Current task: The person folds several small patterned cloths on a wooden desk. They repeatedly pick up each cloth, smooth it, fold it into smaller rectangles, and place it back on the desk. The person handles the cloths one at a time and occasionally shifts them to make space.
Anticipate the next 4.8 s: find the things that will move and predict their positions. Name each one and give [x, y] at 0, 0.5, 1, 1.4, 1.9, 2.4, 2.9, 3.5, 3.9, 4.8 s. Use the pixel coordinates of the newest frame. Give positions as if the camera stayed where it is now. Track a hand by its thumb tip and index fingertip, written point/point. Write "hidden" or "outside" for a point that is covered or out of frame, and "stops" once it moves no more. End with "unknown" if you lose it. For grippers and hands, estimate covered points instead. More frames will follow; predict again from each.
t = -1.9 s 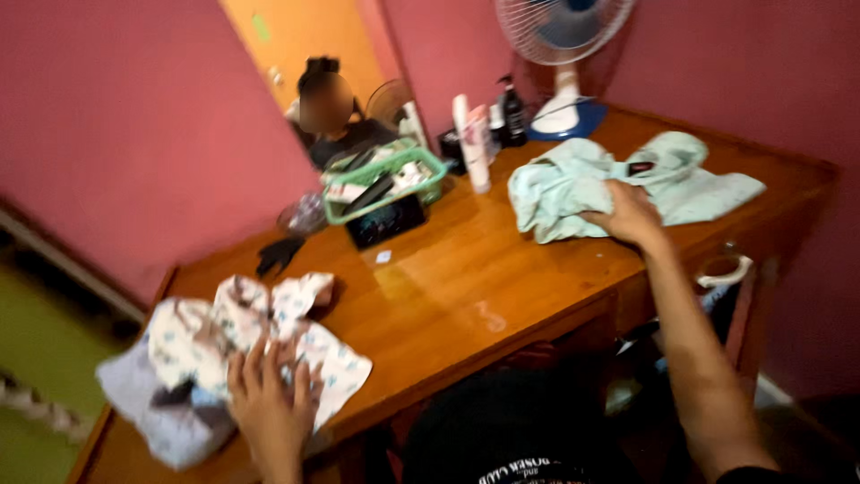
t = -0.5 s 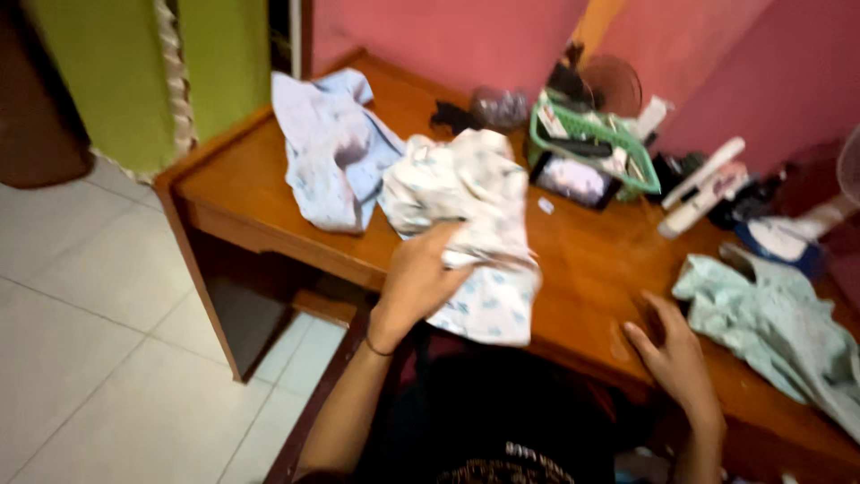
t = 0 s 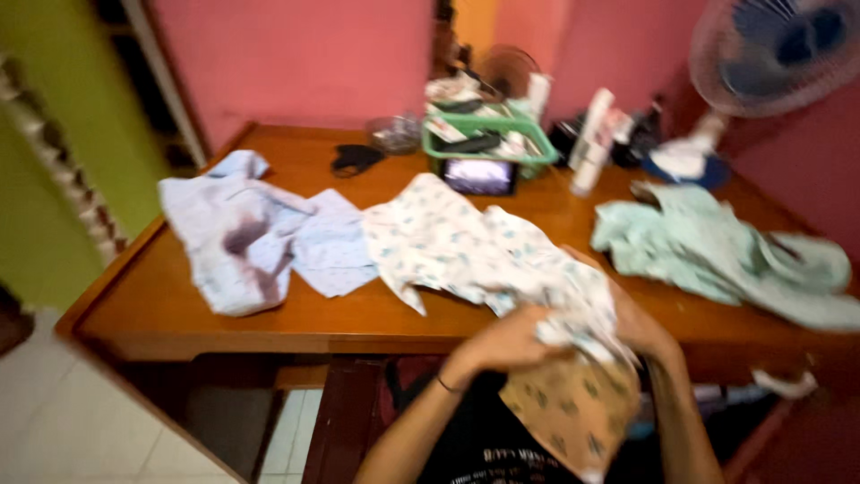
white shirt with blue floral print: [497, 269] [518, 264] [565, 271] [572, 278] [694, 214] [687, 242] stops
light blue dotted shirt: [262, 235] [262, 235] [262, 235] [262, 235] [262, 235] [262, 235] [262, 235] [276, 234] [291, 246] [436, 293]
left hand: [576, 355]/[590, 324] [556, 296]/[547, 256] [571, 292]/[574, 275] [578, 304]/[581, 291] [455, 252]/[432, 225] [326, 271]/[292, 246] [262, 286]/[189, 284] [271, 300]/[244, 272] [311, 297]/[287, 281] [496, 350]/[491, 327]
right hand: [568, 326]/[568, 254] [610, 280]/[626, 269] [622, 278]/[641, 234] [620, 288]/[625, 254] [699, 252]/[754, 205] [645, 278]/[704, 232] [593, 285]/[599, 251] [546, 306]/[541, 278] [544, 313]/[540, 286] [539, 355]/[539, 276]

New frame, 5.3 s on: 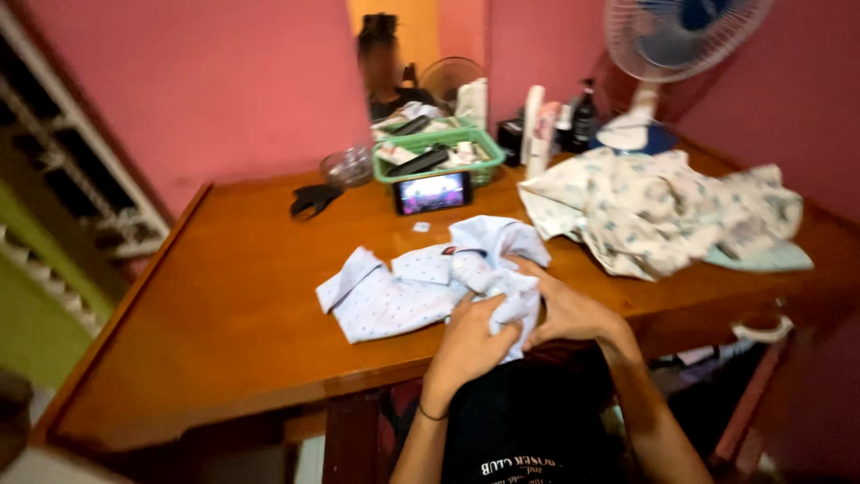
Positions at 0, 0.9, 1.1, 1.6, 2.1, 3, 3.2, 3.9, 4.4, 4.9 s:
white shirt with blue floral print: [645, 208] [645, 208] [645, 208] [645, 208] [645, 208] [645, 208] [647, 194] [586, 213] [438, 272] [439, 258]
light blue dotted shirt: [443, 280] [598, 237] [588, 240] [579, 252] [450, 257] [361, 320] [269, 338] [182, 320] stops
left hand: [517, 326]/[518, 305] [450, 292]/[441, 269] [460, 305]/[450, 280] [458, 293]/[442, 270] [479, 318]/[431, 250] [416, 335]/[397, 295] [341, 339]/[312, 303] [373, 321]/[309, 283] [386, 346]/[353, 284] [379, 293]/[355, 281]
right hand: [526, 350]/[510, 256] [689, 196]/[711, 170] [665, 208]/[694, 180] [651, 256]/[688, 223] [486, 316]/[485, 279] [597, 263]/[599, 239] [622, 241]/[643, 224] [609, 264]/[613, 246] [418, 305]/[402, 275] [536, 279]/[531, 248]

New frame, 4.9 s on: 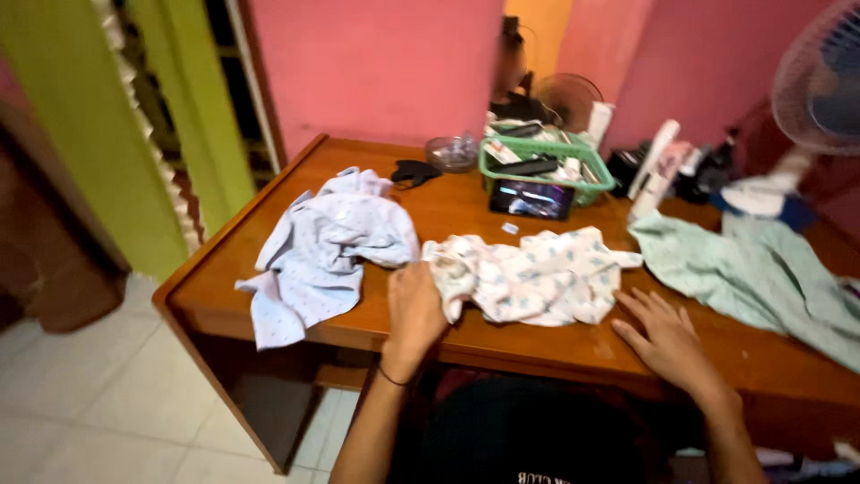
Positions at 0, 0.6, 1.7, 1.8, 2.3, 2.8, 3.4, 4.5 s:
white shirt with blue floral print: [527, 276] [444, 266] [439, 268] [439, 268] [439, 268] [416, 254] [365, 261] [365, 261]
mint green dotted shirt: [752, 276] [752, 276] [680, 323] [678, 323] [647, 325] [564, 294] [491, 291] [443, 286]
left hand: [465, 289]/[446, 271] [397, 279]/[385, 256] [397, 281]/[380, 248] [398, 280]/[382, 250] [391, 283]/[373, 250] [415, 317]/[381, 246] [442, 317]/[442, 281] [424, 301]/[419, 268]
right hand: [618, 327]/[621, 295] [743, 298]/[799, 275] [687, 323]/[716, 310] [658, 320]/[688, 287] [628, 341]/[648, 319] [543, 289]/[564, 299] [507, 296]/[501, 298] [551, 310]/[559, 272]

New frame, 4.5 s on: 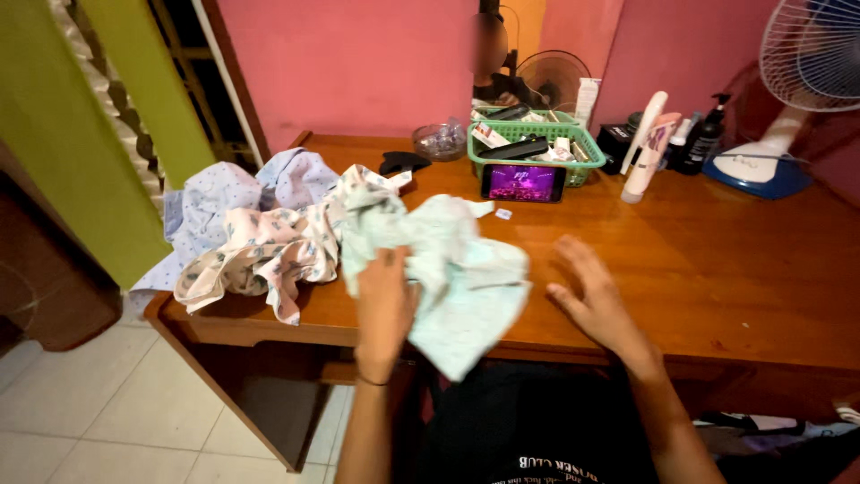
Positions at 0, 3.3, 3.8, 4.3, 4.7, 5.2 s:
mint green dotted shirt: [437, 269] [647, 306] [699, 287] [699, 287] [699, 287] [771, 272]
right hand: [546, 288]/[554, 249] [686, 347]/[703, 317] [690, 324]/[713, 294] [696, 312]/[724, 286] [690, 299]/[713, 266] [691, 263]/[728, 238]

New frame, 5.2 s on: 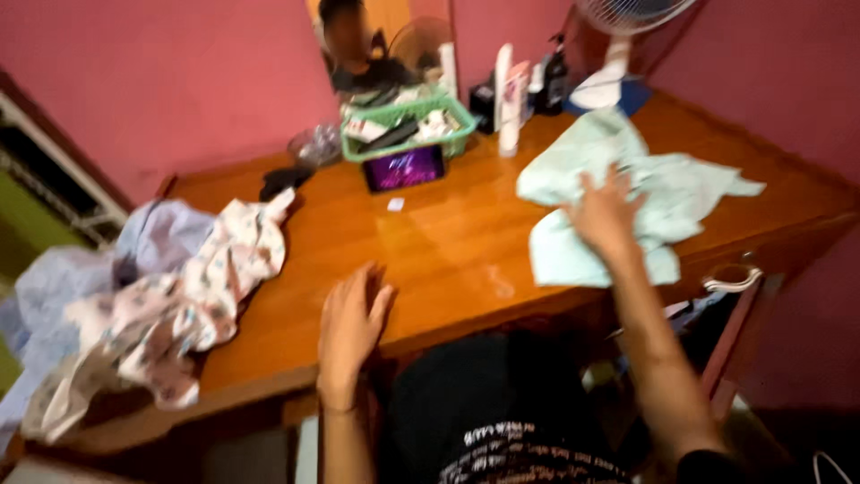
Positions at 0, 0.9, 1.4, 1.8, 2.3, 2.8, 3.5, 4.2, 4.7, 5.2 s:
white shirt with blue floral print: [168, 316] [168, 316] [151, 314] [253, 299] [412, 283] [538, 154] [620, 192] stops
light blue dotted shirt: [81, 282] [81, 282] [81, 282] [81, 282] [81, 282] [81, 282] [81, 282] [86, 297] [151, 303] [402, 295]
mint green dotted shirt: [618, 195] [503, 196] stops
left hand: [386, 289]/[372, 271] [360, 276]/[350, 263] [240, 324]/[212, 324] [332, 324]/[331, 327] [475, 315]/[475, 309] [346, 284]/[336, 269] [268, 269]/[231, 247] [113, 296]/[6, 305] [264, 290]/[235, 310] [488, 350]/[472, 342]
right hand: [560, 206]/[581, 176] [470, 276]/[460, 251] [477, 279]/[464, 259] [482, 291]/[470, 252] [491, 293]/[472, 260] [584, 178]/[592, 163] [582, 263]/[584, 198] [526, 244]/[531, 209] [535, 245]/[538, 210] [475, 285]/[449, 254]

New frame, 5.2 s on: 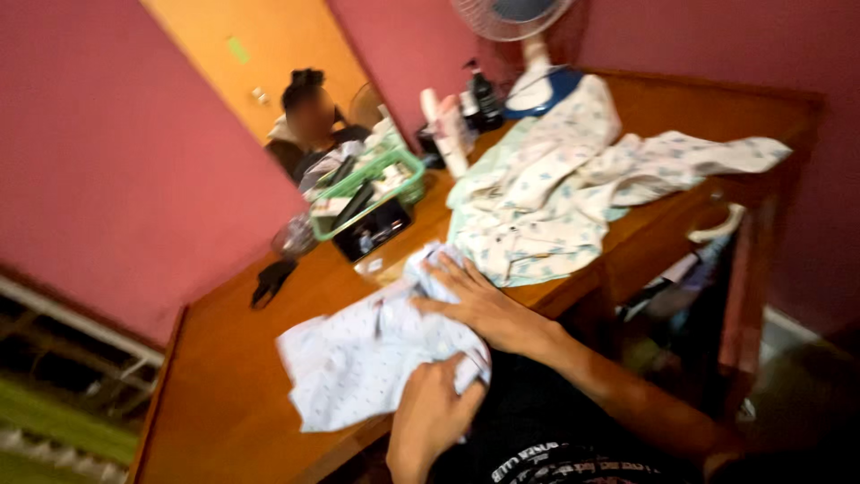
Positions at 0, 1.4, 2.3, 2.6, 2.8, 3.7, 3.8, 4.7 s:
light blue dotted shirt: [383, 350] [496, 226] [404, 325] [391, 343] [326, 388] [212, 411] stops
left hand: [472, 377]/[460, 372] [415, 335]/[386, 309] [405, 355]/[403, 339] [384, 369]/[384, 362] [326, 398]/[321, 393] [299, 389]/[255, 394] stops
right hand: [451, 318]/[414, 300] [521, 214]/[515, 180] [490, 254]/[484, 224] [493, 256]/[485, 228] [495, 257]/[488, 228] [500, 251]/[501, 222] [519, 230]/[534, 183] [595, 126]/[574, 131]

